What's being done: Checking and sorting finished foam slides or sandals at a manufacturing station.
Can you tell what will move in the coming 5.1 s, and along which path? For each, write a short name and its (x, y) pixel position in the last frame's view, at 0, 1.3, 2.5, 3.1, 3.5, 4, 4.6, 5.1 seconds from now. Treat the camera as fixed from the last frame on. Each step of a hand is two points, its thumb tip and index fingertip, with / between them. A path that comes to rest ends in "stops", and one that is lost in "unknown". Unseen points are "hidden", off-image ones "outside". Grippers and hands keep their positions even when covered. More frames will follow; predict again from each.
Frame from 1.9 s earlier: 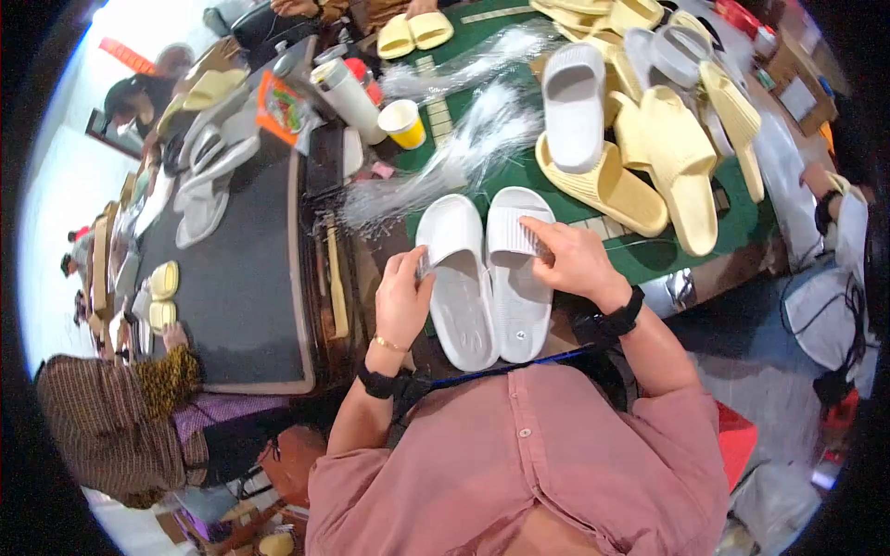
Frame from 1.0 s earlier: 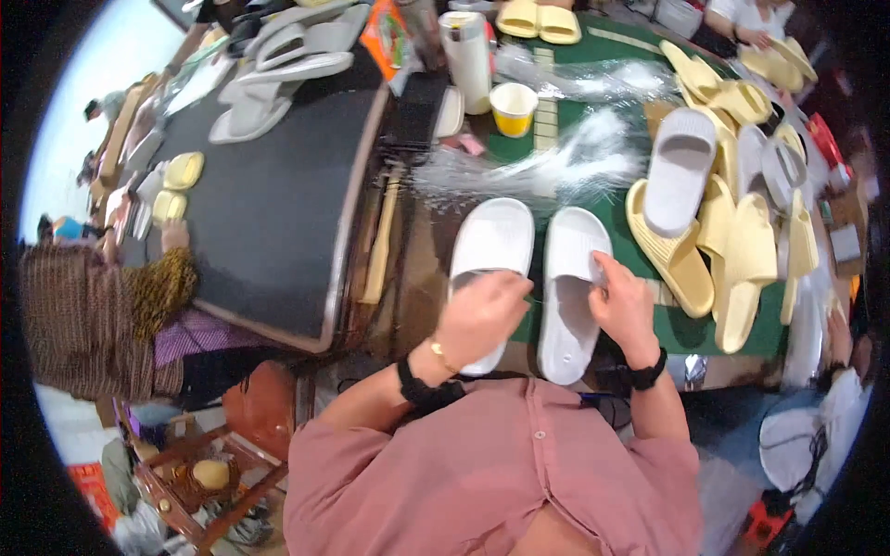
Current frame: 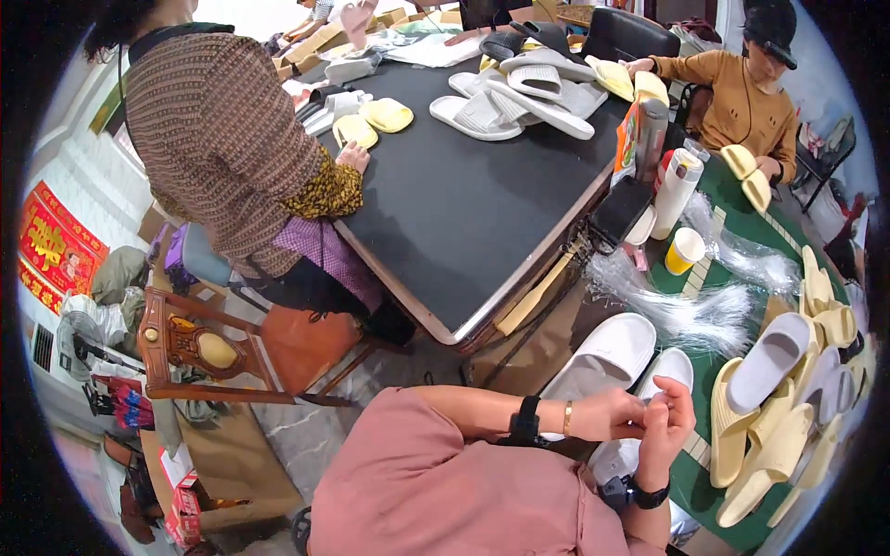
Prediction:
left hand: (637, 441)/(646, 428) (632, 370)/(631, 377) (567, 410)/(549, 413) (573, 395)/(554, 395) (575, 390)/(559, 387) (578, 388)/(562, 386) (597, 375)/(581, 376) (611, 311)/(600, 305)
right hand: (653, 400)/(656, 381) (601, 446)/(597, 443) (594, 473)/(597, 474) (565, 472)/(573, 473) (601, 485)/(608, 486) (602, 491)/(612, 495) (625, 431)/(631, 435) (636, 430)/(647, 418)

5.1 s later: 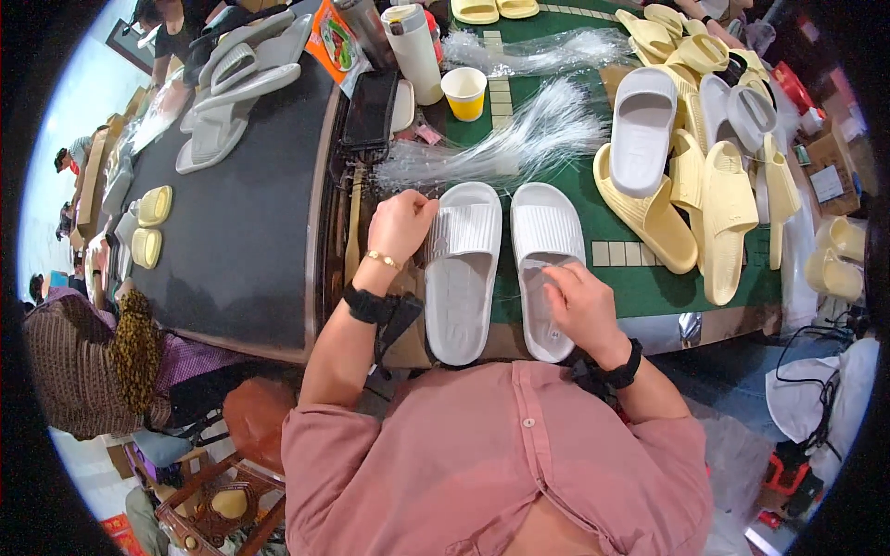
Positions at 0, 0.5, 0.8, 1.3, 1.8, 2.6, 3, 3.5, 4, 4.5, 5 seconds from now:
left hand: (433, 202)/(422, 204) (439, 197)/(433, 198) (444, 193)/(440, 195) (502, 189)/(495, 186) (533, 197)/(525, 196) (533, 199)/(526, 199) (535, 200)/(528, 200) (534, 199)/(528, 200) (533, 199)/(524, 199) (533, 201)/(528, 201) (529, 193)/(524, 193)
right hand: (548, 288)/(549, 269) (540, 297)/(544, 278) (539, 292)/(542, 274) (544, 285)/(544, 279) (537, 287)/(536, 257) (525, 278)/(526, 263) stops

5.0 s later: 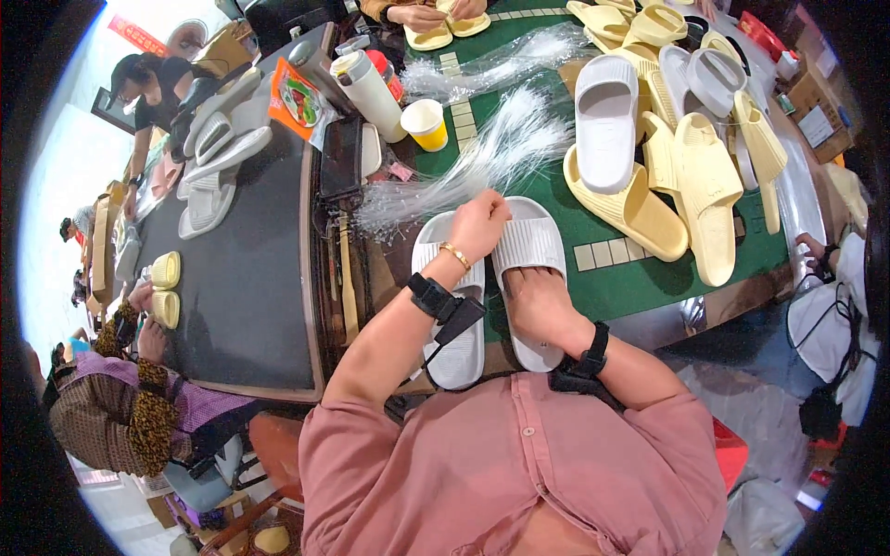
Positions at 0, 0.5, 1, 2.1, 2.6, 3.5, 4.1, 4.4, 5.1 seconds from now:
left hand: (506, 209)/(503, 210) (512, 210)/(501, 207) (495, 209)/(488, 207) (484, 210)/(480, 206) (480, 209)/(478, 203) (484, 212)/(483, 208) (486, 220)/(486, 216) (500, 220)/(499, 217) (506, 203)/(507, 203)
right hand: (516, 293)/(512, 276) (518, 293)/(515, 276) (505, 301)/(499, 280) (494, 225)/(493, 221) (493, 224)/(497, 223) (494, 227)/(497, 226) (497, 224)/(500, 225) (509, 222)/(514, 224) (510, 212)/(517, 214)

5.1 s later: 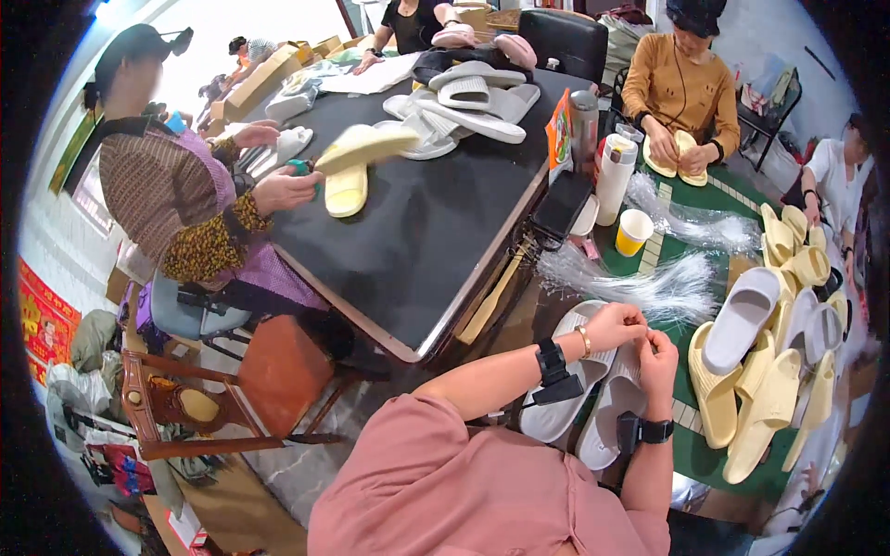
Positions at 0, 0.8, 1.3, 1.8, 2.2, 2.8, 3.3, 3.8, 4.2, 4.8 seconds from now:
light gray foam slide (left foot): (567, 373) (567, 373) (567, 373) (567, 373) (779, 333) (782, 323) stops
light gray foam slide (right foot): (616, 396) (616, 396) (616, 396) (642, 385) (826, 351) (807, 386) stops
yellow foam slide (left foot): (366, 147) (383, 204) (392, 217) (505, 266) (590, 342) (571, 413) (553, 436) (567, 429) (593, 412) (595, 373)
yellow foam slide (right foot): (346, 185) (346, 185) (346, 185) (464, 194) (606, 283) (531, 273) (567, 326) (580, 403) (586, 414) (640, 394)
left hand: (642, 329)/(641, 329) (414, 185)/(385, 168) (398, 191)/(379, 169) (422, 223)/(423, 158) (485, 296)/(486, 208) (584, 371)/(640, 340) (631, 402)/(675, 379) (629, 398)/(670, 373) (632, 405)/(671, 384) (578, 370)/(604, 331)
right hand: (639, 337)/(642, 342) (761, 354)/(757, 342) (702, 380)/(715, 360) (669, 375)/(682, 346) (839, 357)/(857, 348) (636, 388)/(662, 342) (555, 311)/(562, 274) (553, 302)/(559, 277) (615, 347)/(622, 333) (656, 405)/(664, 415)

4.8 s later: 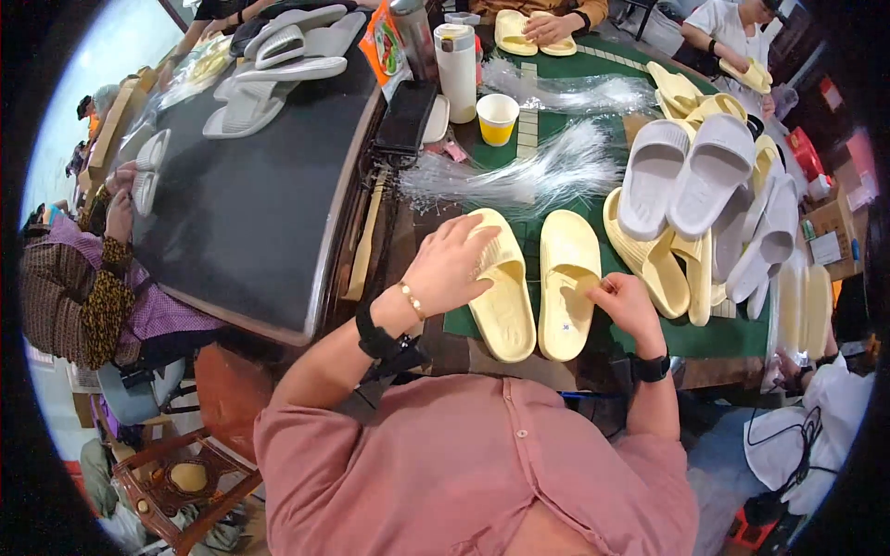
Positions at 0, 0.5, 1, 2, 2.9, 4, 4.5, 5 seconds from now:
yellow foam slide (right foot): (567, 285) (547, 293) stops
left hand: (485, 284)/(496, 233) (474, 279)/(484, 244) (549, 317)/(551, 303) (484, 263)/(483, 271) (464, 349)/(458, 355) (477, 310)/(467, 314) (449, 236)/(442, 235) (465, 223)/(458, 222)
right hand: (591, 292)/(604, 299) (575, 294)/(587, 301) (544, 267)/(536, 279) (572, 304)/(572, 303) (519, 385)/(522, 379) (533, 315)/(535, 307) (576, 253)/(580, 243) (569, 237)/(571, 228)

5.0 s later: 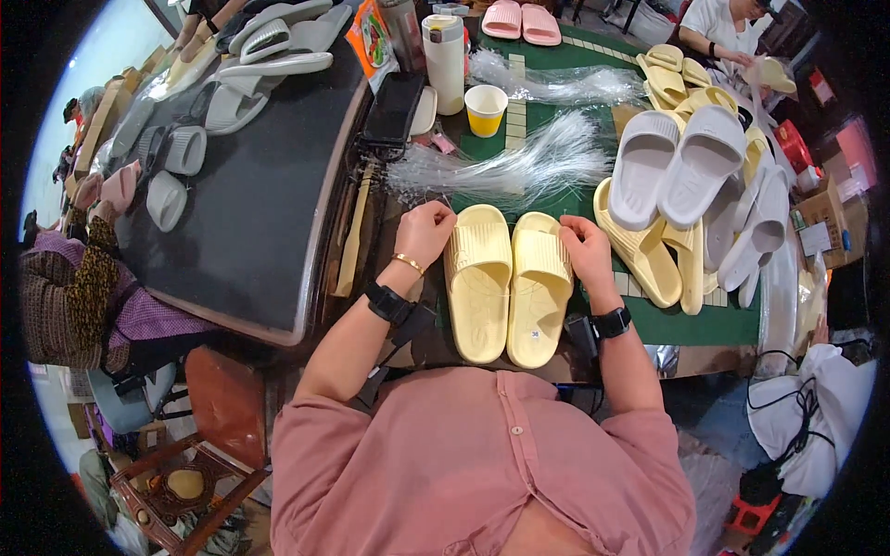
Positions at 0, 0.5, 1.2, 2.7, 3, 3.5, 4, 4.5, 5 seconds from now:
left hand: (455, 216)/(448, 215) (459, 211)/(453, 203) (486, 213)/(480, 207) (507, 229)/(504, 225) (508, 231)/(505, 227) (507, 233)/(505, 231) (506, 234)/(505, 233) (504, 235)/(502, 231) (507, 231)/(504, 224)
right hand: (560, 229)/(561, 219) (557, 222)/(554, 214) (543, 228)/(540, 223) (530, 229)/(524, 222) (530, 228)/(526, 223) (523, 232)/(523, 228) (522, 235)/(520, 231) (517, 237)/(517, 233) (522, 230)/(522, 227)

